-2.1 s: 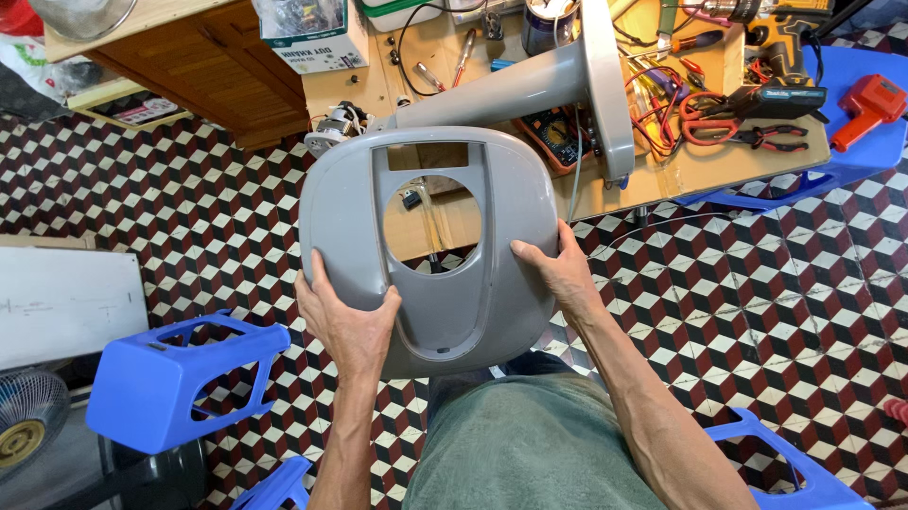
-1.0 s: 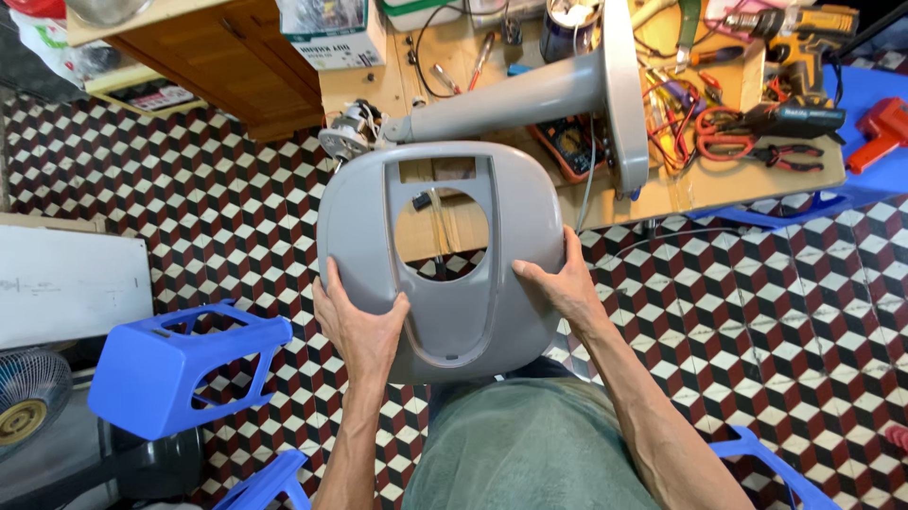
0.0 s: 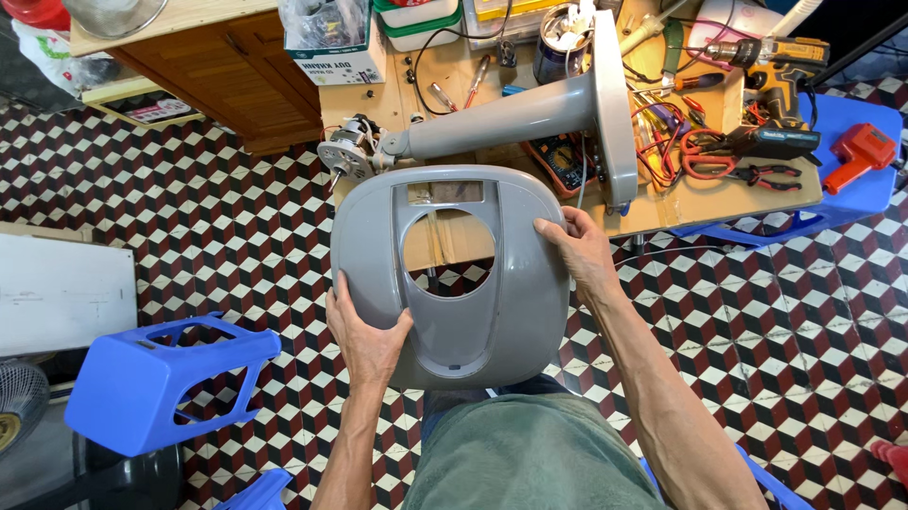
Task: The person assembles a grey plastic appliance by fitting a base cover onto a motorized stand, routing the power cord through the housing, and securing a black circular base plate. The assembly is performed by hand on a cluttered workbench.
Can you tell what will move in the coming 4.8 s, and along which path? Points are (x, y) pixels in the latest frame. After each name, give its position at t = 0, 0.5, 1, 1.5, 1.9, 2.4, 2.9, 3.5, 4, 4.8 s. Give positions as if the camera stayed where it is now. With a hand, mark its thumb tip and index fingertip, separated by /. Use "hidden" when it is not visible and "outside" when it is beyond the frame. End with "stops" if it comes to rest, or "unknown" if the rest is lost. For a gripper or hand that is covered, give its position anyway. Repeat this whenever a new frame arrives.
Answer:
grey plastic fan base cover: (450, 276) (449, 278) (450, 281) (449, 280) (448, 279) (445, 277) (470, 291) (468, 284) stops
left hand: (414, 313)/(342, 272) (411, 315)/(339, 273) (411, 317)/(344, 272) (412, 318)/(343, 271) (412, 319)/(341, 273) (405, 315)/(335, 269) (422, 324)/(368, 268) (410, 303)/(368, 234) (408, 303)/(370, 231) (416, 305)/(377, 232)
right hand: (539, 223)/(551, 209) (538, 224)/(554, 221) (541, 232)/(555, 227) (542, 227)/(555, 226) (549, 223)/(553, 227) (543, 234)/(550, 218) (524, 226)/(523, 198) (532, 223)/(529, 210) (534, 231)/(534, 216) (532, 222)/(538, 219)

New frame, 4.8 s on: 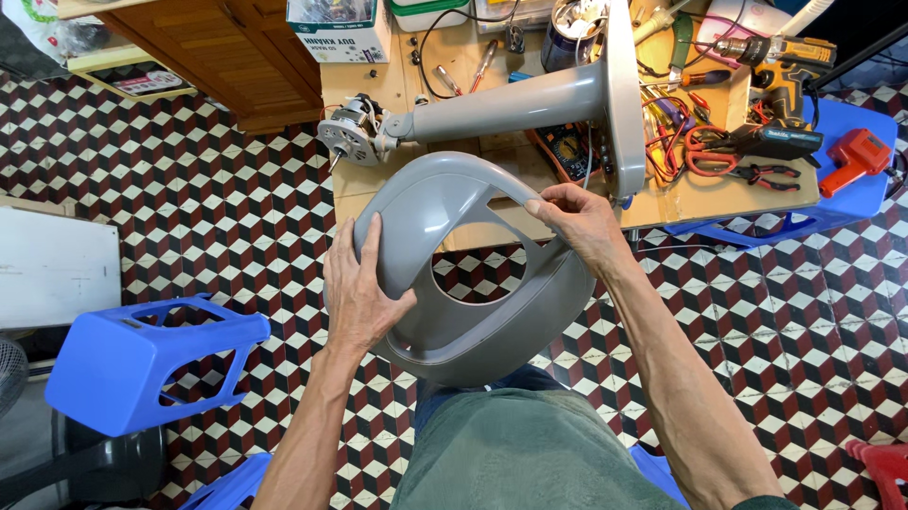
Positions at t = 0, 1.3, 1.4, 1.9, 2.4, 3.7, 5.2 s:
grey plastic fan base cover: (470, 269) (461, 275) (463, 284) (396, 298) (258, 313) (300, 268) (472, 176)
grey fan stand with motor: (504, 106) (504, 106) (504, 106) (504, 106) (504, 106) (451, 119) (619, 23)
left hand: (412, 292)/(374, 215) (423, 295)/(427, 210) (427, 288)/(427, 205) (332, 363)/(356, 359) (208, 388)/(232, 371) (249, 327)/(268, 321) (409, 184)/(435, 185)
right hand: (532, 207)/(537, 204) (524, 247)/(522, 214) (523, 265)/(522, 237) (476, 249)/(471, 252) (473, 169)/(479, 168) (435, 158)/(429, 97) (584, 45)/(720, 5)

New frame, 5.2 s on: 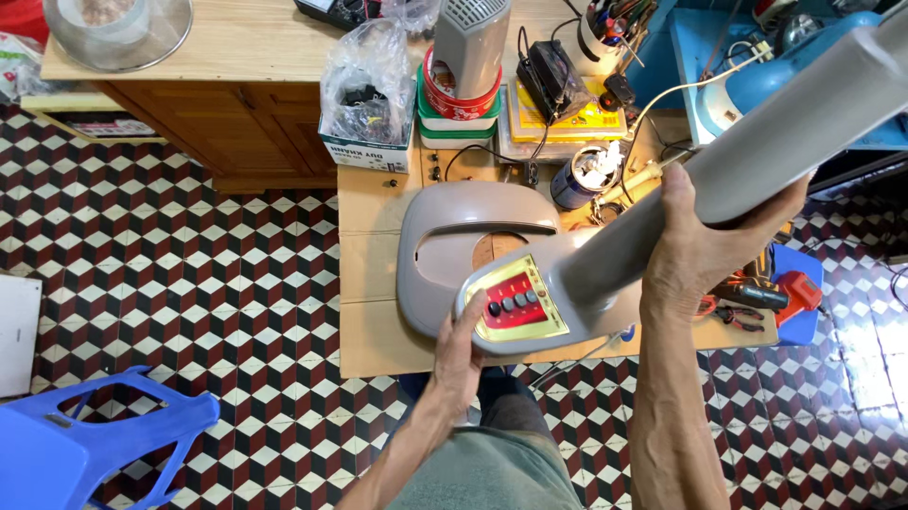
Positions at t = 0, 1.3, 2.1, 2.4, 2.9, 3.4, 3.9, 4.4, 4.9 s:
grey fan stand with motor: (717, 184) (591, 190) (539, 177) (485, 165) (409, 188) (427, 285) (497, 328) (459, 274) (405, 212)
light grey power cord: (567, 363) (567, 363) (567, 363) (560, 309) (556, 337) (646, 360) (607, 439) (546, 312) (553, 345)
left hand: (480, 298)/(488, 288) (432, 228)/(416, 223) (592, 199)/(560, 167) (534, 180)/(446, 119) (361, 144)/(281, 97) (434, 257)/(359, 191) (532, 299)/(519, 269) (477, 210)/(432, 175) (394, 137)/(336, 112)
right hand: (668, 189)/(790, 169) (600, 170)/(622, 145) (580, 228)/(582, 194) (569, 325)/(585, 300) (654, 414)/(655, 411) (680, 288)/(661, 308) (548, 264)/(546, 249) (633, 389)/(640, 395) (740, 486)/(737, 492)

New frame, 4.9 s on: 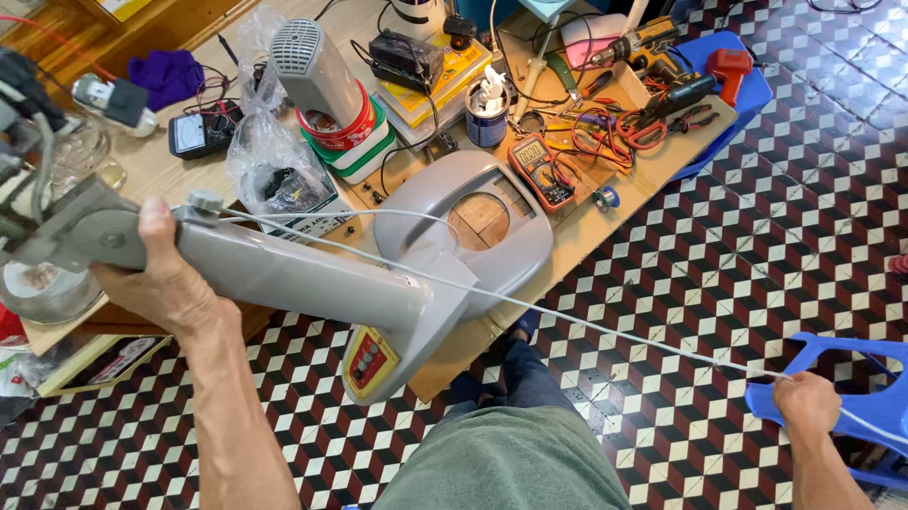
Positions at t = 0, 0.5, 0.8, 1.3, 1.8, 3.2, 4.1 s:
grey fan stand with motor: (227, 262) (269, 266) (269, 277) (260, 260) (269, 258) (287, 235) (308, 221)
light grey power cord: (546, 312) (509, 330) (484, 313) (480, 319) (467, 328) (461, 318) (462, 256)
left hand: (155, 210)/(120, 213) (210, 218)/(176, 223) (214, 236)/(184, 242) (219, 229)/(197, 233) (229, 225)/(202, 233) (265, 206)/(217, 200) (300, 176)/(255, 165)
right hand: (779, 368)/(783, 376) (537, 252)/(532, 236) (478, 232)/(480, 229) (490, 253)/(484, 240) (488, 260)/(480, 242) (543, 248)/(537, 248) (529, 290)/(528, 277)

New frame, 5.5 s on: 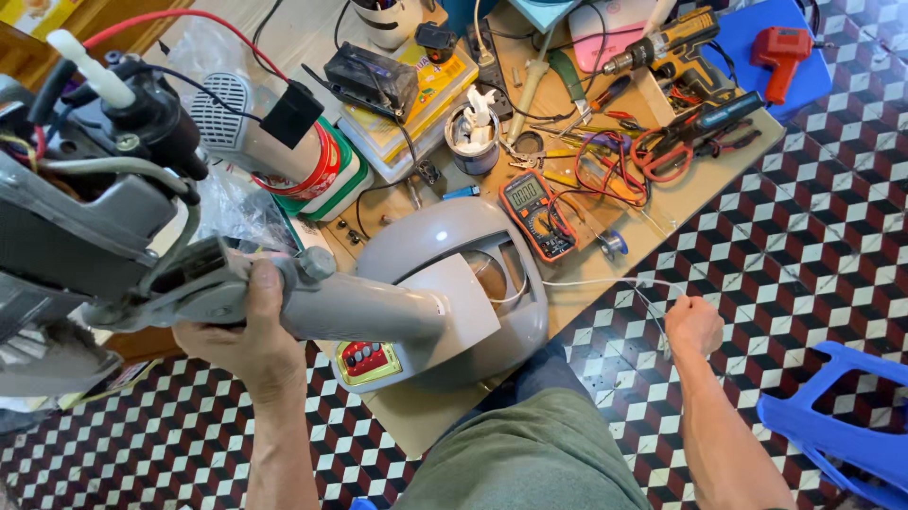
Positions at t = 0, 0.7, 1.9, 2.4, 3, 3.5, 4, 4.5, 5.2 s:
grey plastic fan base cover: (454, 292) (454, 292) (454, 292) (445, 312) (449, 310) (448, 312) (427, 310) (366, 373) (459, 259)
grey fan stand with motor: (305, 300) (301, 329) (375, 307) (406, 297) (382, 296) (383, 294) (369, 315) (358, 329) (342, 313)
light grey power cord: (617, 282) (679, 295) (574, 349) stops
left hand: (267, 272)/(226, 259) (288, 301)/(286, 294) (397, 314)/(366, 284) (389, 353)/(373, 337) (404, 354)/(380, 332) (410, 355)/(387, 323) (409, 355)/(375, 316) (397, 343)/(369, 308) (382, 285)/(313, 308)
right hand: (677, 292)/(675, 305) (754, 335)/(743, 341) (399, 347)/(437, 279) (374, 294)/(408, 249) (362, 312)/(395, 280) (358, 319)/(398, 276) (355, 345)/(368, 306) (444, 326)/(437, 288) (539, 246)/(539, 231)

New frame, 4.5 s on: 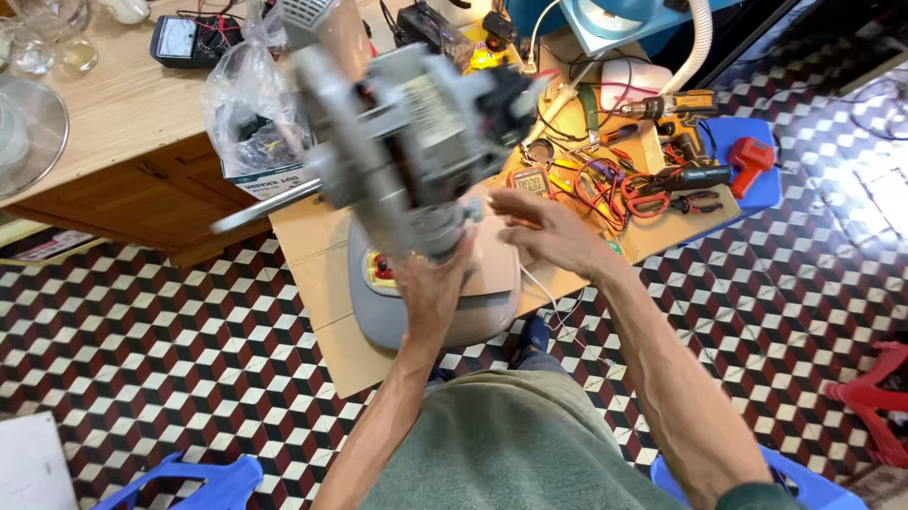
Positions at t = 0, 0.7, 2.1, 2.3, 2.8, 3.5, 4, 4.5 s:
grey plastic fan base cover: (436, 276) (476, 215) (499, 209) (506, 225) (522, 214) (524, 220) (522, 223) (509, 212)
grey fan stand with motor: (433, 234) (439, 203) (374, 206) (386, 208) (445, 148) (482, 161) (464, 157) (467, 118)
left hand: (477, 242)/(439, 219) (478, 181)/(406, 200) (378, 187)/(317, 184) (378, 186)/(333, 186) (471, 130)/(377, 118) (525, 148)/(434, 146) (502, 141)/(420, 131) (510, 119)/(457, 100)
right hand: (510, 237)/(501, 207) (547, 208)/(542, 200) (557, 174)/(543, 183) (562, 184)/(552, 196) (589, 179)/(575, 184) (582, 181)/(569, 187) (578, 188)/(566, 185) (582, 176)/(563, 190)

